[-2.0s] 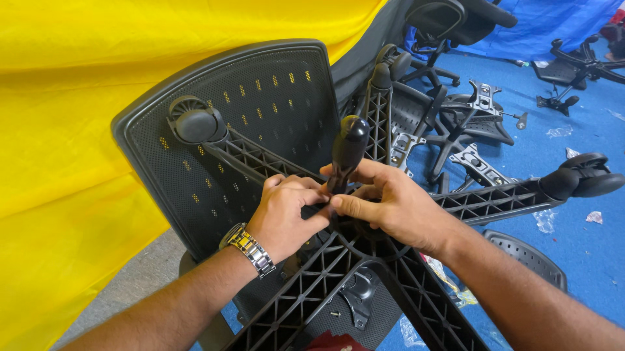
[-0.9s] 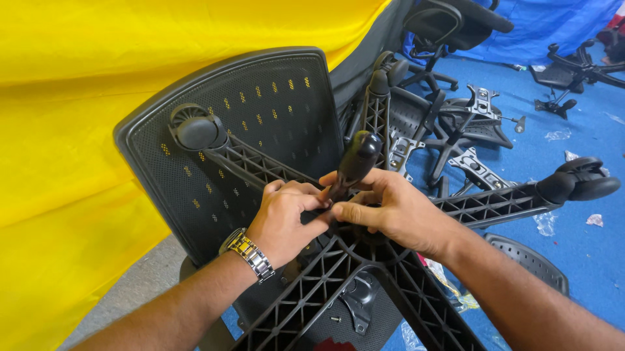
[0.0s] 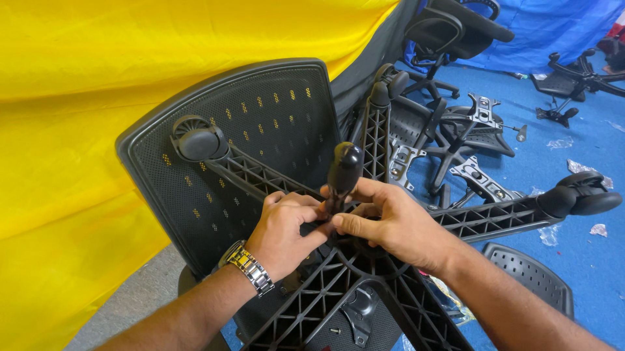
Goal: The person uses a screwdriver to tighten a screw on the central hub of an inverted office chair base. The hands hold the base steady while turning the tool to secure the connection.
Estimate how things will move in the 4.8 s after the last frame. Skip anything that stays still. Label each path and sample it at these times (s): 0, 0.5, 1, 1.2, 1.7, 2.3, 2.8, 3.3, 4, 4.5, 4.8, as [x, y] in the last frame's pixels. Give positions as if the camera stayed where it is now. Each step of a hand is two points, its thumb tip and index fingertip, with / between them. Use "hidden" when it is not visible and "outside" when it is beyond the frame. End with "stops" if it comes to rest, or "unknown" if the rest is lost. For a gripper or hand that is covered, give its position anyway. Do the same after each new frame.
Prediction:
black-handled screwdriver: [342, 178] [350, 178] [348, 179] [354, 183] [352, 193] [342, 183] [343, 176] [343, 183] [353, 163] [350, 157] [344, 158]
left hand: [330, 232]/[329, 222] [329, 234]/[328, 222] [329, 231]/[327, 220] [329, 231]/[327, 219] [333, 235]/[328, 223] [333, 236]/[331, 225] [329, 232]/[329, 226] [331, 235]/[331, 226] [353, 242]/[334, 209] [341, 212]/[341, 206] [334, 212]/[333, 205]
right hand: [340, 223]/[330, 196] [335, 223]/[325, 199] [337, 222]/[327, 200] [331, 223]/[333, 202] [336, 228]/[328, 200] [335, 225]/[332, 211] [335, 223]/[333, 206] [341, 228]/[327, 201] [337, 206]/[347, 192] [342, 204]/[342, 198] [337, 205]/[339, 196]

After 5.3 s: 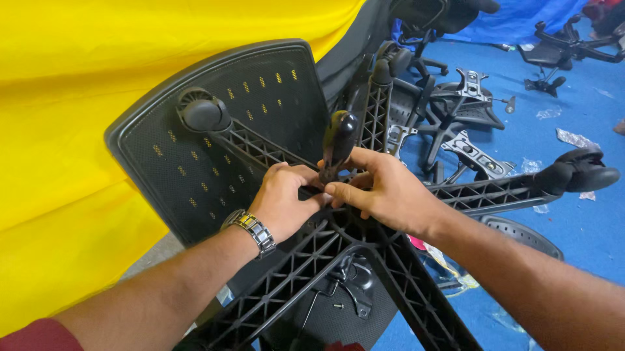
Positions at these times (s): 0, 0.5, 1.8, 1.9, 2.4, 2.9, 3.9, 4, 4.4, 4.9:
right hand: [332, 191]/[325, 170] [329, 187]/[320, 165] [326, 194]/[316, 168] [327, 193]/[318, 170] [329, 194]/[319, 176] [328, 192]/[315, 170] [328, 188]/[316, 163] [325, 188]/[315, 170] [328, 191]/[315, 166] [325, 190]/[313, 166]

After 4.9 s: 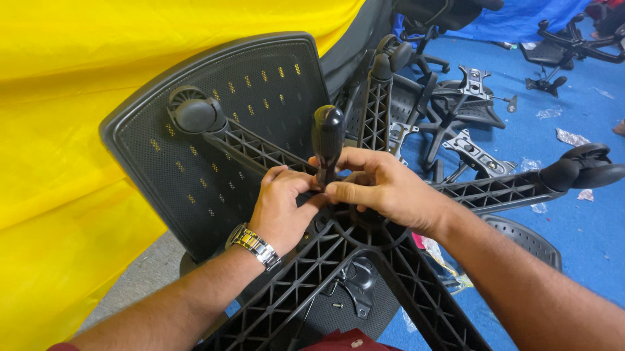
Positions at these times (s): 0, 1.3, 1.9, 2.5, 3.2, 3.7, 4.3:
black-handled screwdriver: [327, 144] [348, 152] [352, 151] [353, 145] [349, 144] [350, 146] [339, 148]
left hand: [325, 197]/[324, 193] [336, 202]/[329, 187] stops
right hand: [328, 192]/[315, 166] [329, 194]/[330, 179] [333, 192]/[325, 177] [333, 192]/[326, 177] [334, 189]/[322, 172] stops

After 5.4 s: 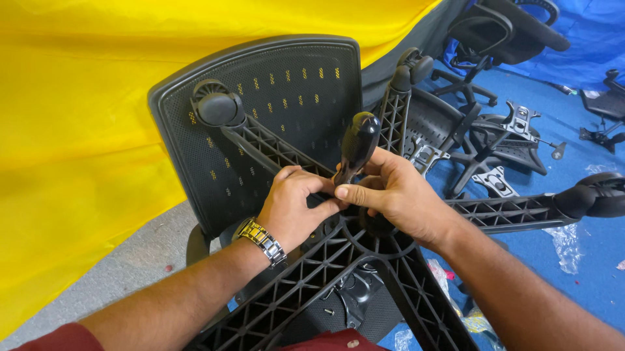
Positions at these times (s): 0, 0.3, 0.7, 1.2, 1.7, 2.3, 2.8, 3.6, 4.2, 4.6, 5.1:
black-handled screwdriver: [356, 149] [353, 147] [355, 149] [350, 149] [348, 150] [342, 144] [348, 143] [353, 146] [348, 146] [357, 151] [369, 140]
left hand: [344, 204]/[337, 194] [341, 202]/[338, 195] [341, 203]/[337, 197] [342, 200]/[336, 194] [339, 200]/[334, 192] [338, 198]/[338, 194] [338, 198]/[339, 195] [342, 201]/[334, 191] [340, 200]/[335, 192] [340, 199]/[331, 189] [341, 200]/[334, 178]

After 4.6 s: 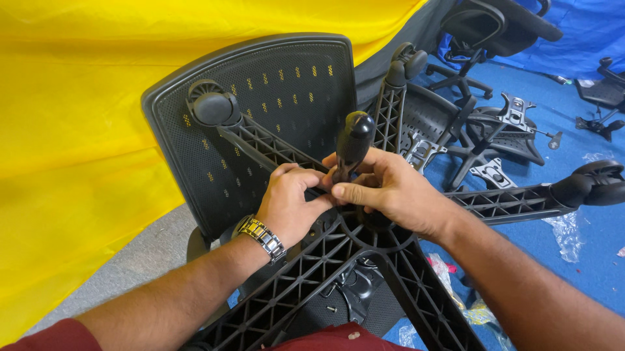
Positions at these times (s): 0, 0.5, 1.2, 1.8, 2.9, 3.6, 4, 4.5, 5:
black-handled screwdriver: [353, 148] [364, 137] [390, 107] [358, 115] [347, 131] [346, 132] [341, 132] [344, 117] [342, 126]
left hand: [338, 197]/[329, 187] [338, 198]/[331, 177] [338, 184]/[334, 170] [333, 179]/[327, 169] [329, 177]/[324, 162] [329, 178]/[321, 165] [325, 177]/[318, 165] [327, 172]/[319, 164] [326, 174]/[322, 159]
right hand: [336, 190]/[326, 167] [335, 180]/[339, 167] [358, 137]/[355, 128] [333, 154]/[330, 143] [324, 173]/[319, 147] [323, 169]/[320, 155] [322, 175]/[314, 151] [329, 159]/[324, 138] [322, 165]/[326, 139]

